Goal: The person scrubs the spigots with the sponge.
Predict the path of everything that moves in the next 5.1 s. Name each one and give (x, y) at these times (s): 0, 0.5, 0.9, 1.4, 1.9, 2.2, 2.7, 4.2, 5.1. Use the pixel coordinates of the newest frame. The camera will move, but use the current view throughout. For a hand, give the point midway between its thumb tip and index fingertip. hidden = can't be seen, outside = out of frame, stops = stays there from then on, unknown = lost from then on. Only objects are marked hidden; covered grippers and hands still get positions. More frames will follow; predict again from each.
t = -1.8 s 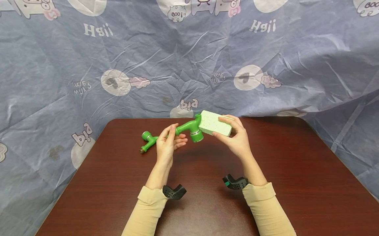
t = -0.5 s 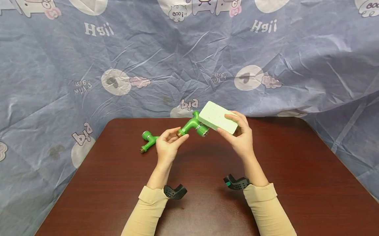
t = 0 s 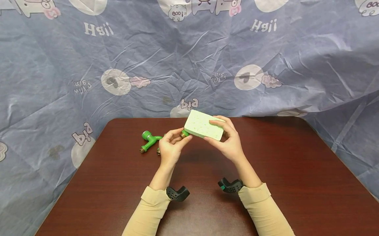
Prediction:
green plastic spigot: (186, 132) (198, 126) (183, 131) (190, 123) (190, 123) (190, 122) (189, 122) (188, 125) (187, 131)
pale green sponge: (204, 125) (221, 117) (205, 126) (223, 117) (216, 120) (223, 118) (218, 125) (217, 125) (210, 123)
left hand: (192, 133) (192, 133) (189, 132) (185, 130) stops
right hand: (212, 130) (226, 121) (214, 131) (229, 123) (225, 124) (231, 122) (224, 128) (224, 127) (218, 127)

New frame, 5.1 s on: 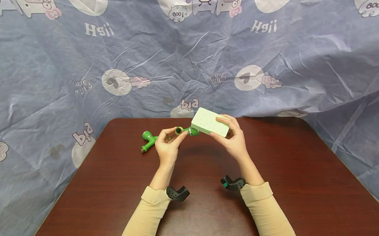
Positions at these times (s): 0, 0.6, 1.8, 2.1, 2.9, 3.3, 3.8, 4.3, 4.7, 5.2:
green plastic spigot: (187, 131) (178, 131) (182, 131) (182, 132) (195, 130) (194, 128) (197, 132) stops
pale green sponge: (210, 123) (203, 128) (214, 123) (214, 124) (220, 120) (221, 118) (214, 120) (210, 123) (221, 117) (215, 122)
left hand: (186, 131) (183, 129) (178, 128) (179, 128) (188, 134) (187, 134) (190, 135) (190, 135) stops
right hand: (219, 127) (211, 131) (221, 126) (222, 127) (228, 123) (229, 122) (223, 124) (220, 127) (229, 122) (223, 126)

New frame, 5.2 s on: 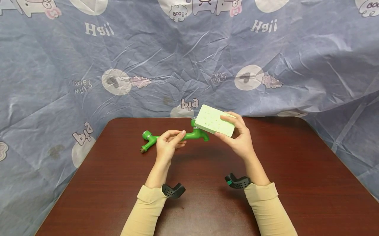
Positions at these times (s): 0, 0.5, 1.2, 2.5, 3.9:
green plastic spigot: (196, 133) (193, 136) (194, 130) (190, 143) (189, 148)
pale green sponge: (215, 121) (208, 127) (219, 126) (220, 135) hidden
left hand: (188, 132) (187, 132) (186, 133) (183, 142) unknown
right hand: (223, 126) (217, 133) (228, 131) (227, 137) unknown

